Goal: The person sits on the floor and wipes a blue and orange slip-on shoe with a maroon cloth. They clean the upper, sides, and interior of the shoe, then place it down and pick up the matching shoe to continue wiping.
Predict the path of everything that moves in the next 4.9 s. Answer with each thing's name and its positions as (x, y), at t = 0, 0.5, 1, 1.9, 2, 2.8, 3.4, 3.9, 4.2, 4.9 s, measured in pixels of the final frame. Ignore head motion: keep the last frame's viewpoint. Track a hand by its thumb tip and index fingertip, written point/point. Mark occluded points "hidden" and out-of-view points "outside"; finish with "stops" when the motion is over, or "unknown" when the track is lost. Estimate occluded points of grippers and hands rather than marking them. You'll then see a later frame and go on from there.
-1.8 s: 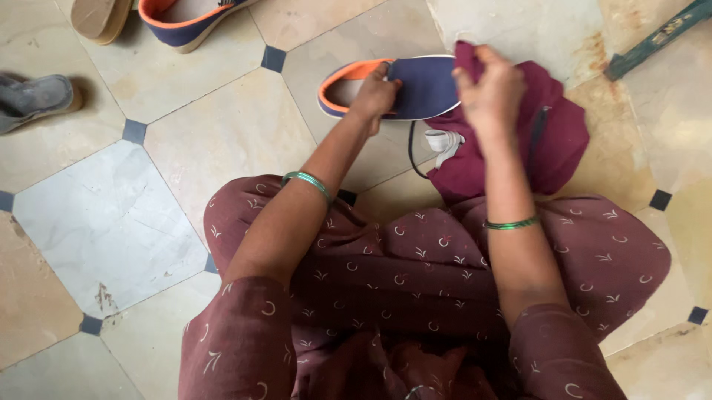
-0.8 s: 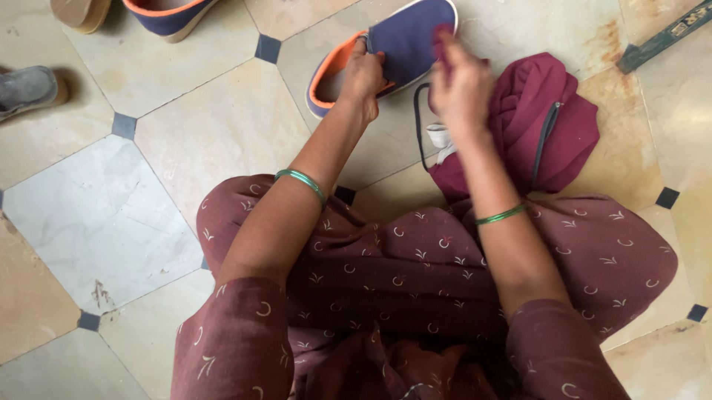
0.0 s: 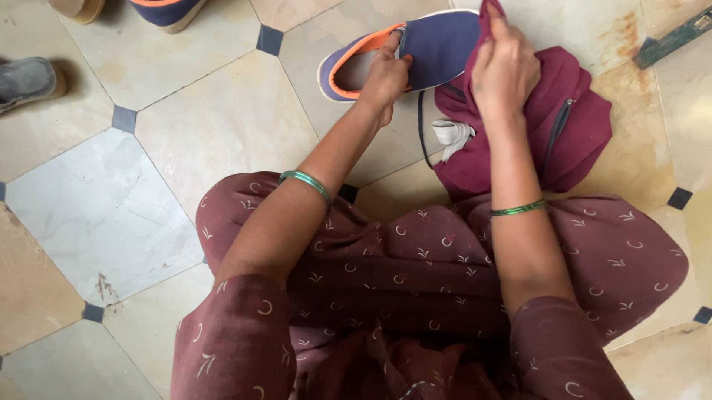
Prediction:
blue and orange slip-on shoe: (403, 54) (401, 55) (399, 52) (408, 53) (407, 49) (412, 45) (408, 44) (416, 46) (418, 48) (410, 41)
left hand: (407, 59)/(403, 31) (404, 47)/(399, 33) (384, 87)/(399, 73) (386, 83)/(401, 56) (386, 82)/(401, 53) (396, 77)/(395, 65) (391, 80)/(388, 75) (411, 52)/(425, 53) (411, 51)/(424, 63) (403, 42)/(412, 57)
right hand: (485, 40)/outside (474, 43)/(475, 8) (451, 67)/(450, 26) (456, 39)/(462, 16) (428, 58)/(430, 28) (462, 54)/(471, 32) (442, 73)/(437, 60) (440, 67)/(425, 56) (424, 83)/(414, 73) (402, 140)/(389, 136)

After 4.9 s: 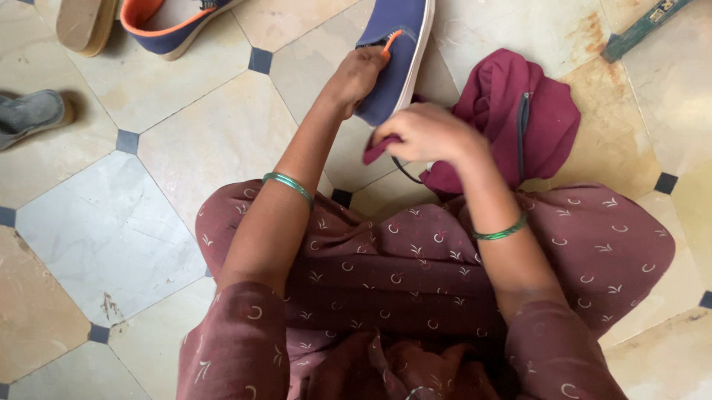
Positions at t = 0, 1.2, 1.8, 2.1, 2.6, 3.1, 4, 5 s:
blue and orange slip-on shoe: (392, 51) (325, 41) (343, 54) (359, 69) (357, 71) (360, 56) (380, 70) (379, 69)
maroon cloth: (501, 122) (471, 133) (493, 119) (493, 117) (455, 124) (469, 117) stops
left hand: (385, 53)/(396, 66) (339, 83)/(365, 39) (344, 78)/(373, 14) (366, 88)/(385, 30) (366, 87)/(370, 37) (379, 75)/(380, 53) (385, 61)/(385, 63) (381, 65)/(389, 54)
right hand: (389, 147)/(376, 144) (482, 69)/(476, 55) (437, 64)/(441, 49) (442, 62)/(444, 46) (380, 103)/(389, 83) (414, 62)/(421, 36) (463, 38)/(459, 26) (442, 50)/(439, 32)

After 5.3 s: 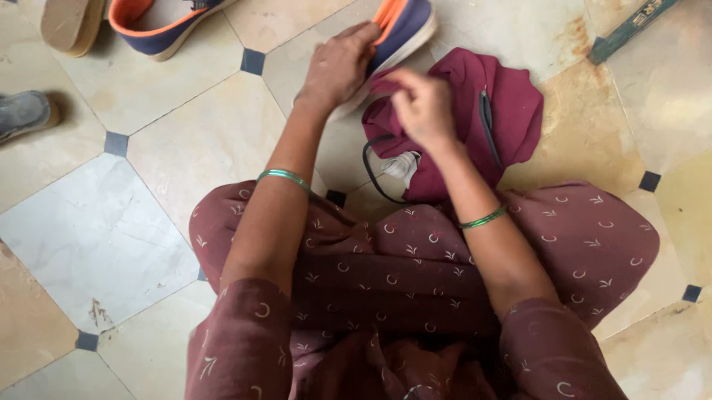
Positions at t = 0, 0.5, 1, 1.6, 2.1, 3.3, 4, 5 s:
blue and orange slip-on shoe: (378, 47) (326, 70) (315, 62) (347, 48) (336, 38) (346, 44) (342, 44) (359, 71)
maroon cloth: (462, 122) (487, 117) (497, 110) (489, 121) (503, 129) (499, 124) (499, 124) (493, 132)
left hand: (372, 49)/(375, 38) (333, 83)/(334, 85) (350, 80)/(342, 50) (364, 87)/(374, 39) (344, 77)/(356, 30) (362, 71)/(376, 42) (360, 70)/(374, 38) (337, 91)/(275, 44)
right hand: (402, 88)/(389, 76) (577, 40)/(588, 17) (585, 35)/(590, 17) (480, 71)/(483, 55) (462, 109)/(478, 83) outside outside (478, 108)/(476, 87)

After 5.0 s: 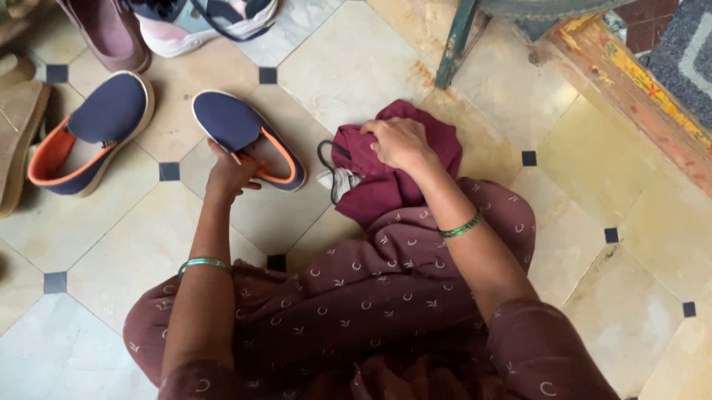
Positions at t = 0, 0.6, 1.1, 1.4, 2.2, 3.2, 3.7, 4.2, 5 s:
blue and orange slip-on shoe: (249, 139) (385, 74) stops
blue and orange slip-on shoe: (91, 133) (91, 133) (178, 115) (280, 126) (309, 144) (314, 149) (345, 153) (336, 144) (337, 144)
maroon cloth: (394, 162) (422, 166) (424, 171) (419, 165) (427, 159) stops
left hand: (262, 162)/(205, 140) (230, 104)/(201, 72) (181, 134)/(176, 123) (307, 150)/(294, 128) (316, 185)/(315, 186) (318, 152)/(318, 154) (354, 162)/(361, 160) (352, 153)/(357, 146) (357, 158)/(359, 149)
right hand: (372, 146)/(366, 132) (433, 149)/(438, 129) (422, 121)/(437, 116) (433, 96)/(439, 98) (458, 79)/(459, 76) (380, 138)/(375, 128) (399, 109)/(392, 98) (383, 134)/(379, 112) (388, 126)/(389, 106)

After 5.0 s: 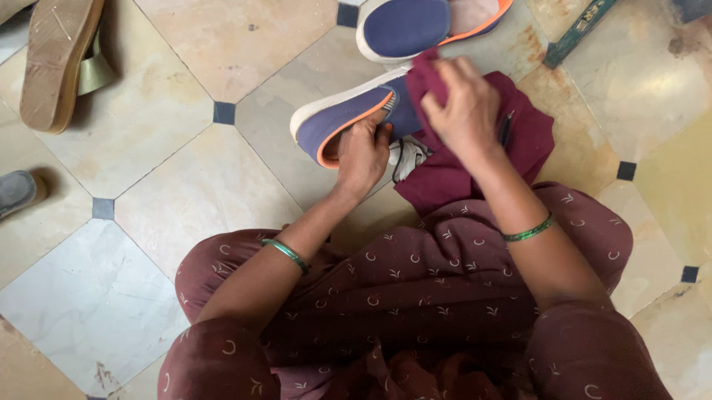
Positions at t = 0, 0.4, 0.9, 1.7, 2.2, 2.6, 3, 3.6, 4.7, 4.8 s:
blue and orange slip-on shoe: (369, 116) (370, 109) (364, 109) (366, 113) (362, 105) (365, 102) (373, 96) (375, 100) (360, 104) (366, 95)
left hand: (388, 128)/(390, 116) (380, 117)/(385, 103) (379, 116)/(383, 104) (379, 123)/(383, 107) (373, 113)/(374, 88) (366, 110)/(374, 94) (357, 111)/(361, 96) (369, 114)/(373, 96) (376, 119)/(378, 106) (372, 113)/(381, 98)
right hand: (429, 93)/(435, 66) (408, 113)/(409, 93) (469, 79)/(476, 61) (441, 85)/(447, 55) (432, 88)/(442, 53) (430, 85)/(439, 56) (401, 108)/(404, 90) (440, 79)/(447, 54) (416, 103)/(421, 79) (393, 115)/(394, 96)

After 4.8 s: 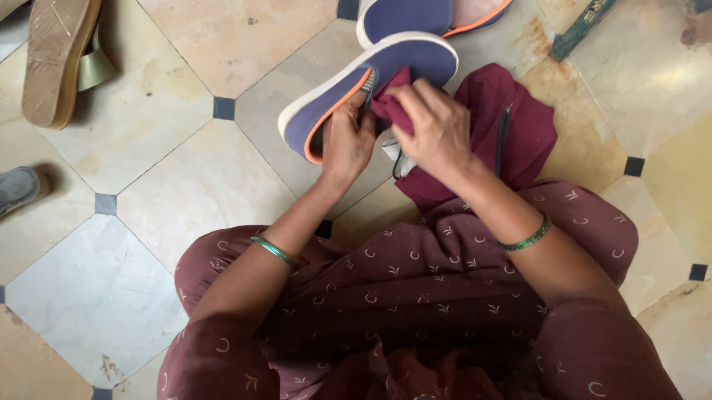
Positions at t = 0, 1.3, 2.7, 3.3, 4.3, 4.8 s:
blue and orange slip-on shoe: (366, 92) (370, 94) (370, 80) (380, 72) (373, 79) (367, 84)
left hand: (372, 111)/(382, 95) (378, 120)/(383, 113) (363, 94)/(372, 82) (357, 91)/(362, 67) (370, 98)/(378, 84) (374, 104)/(379, 99)
right hand: (394, 113)/(394, 93) (485, 68)/(494, 50) (456, 67)/(466, 44) (457, 94)/(460, 76) (411, 125)/(399, 109) (443, 93)/(437, 73)

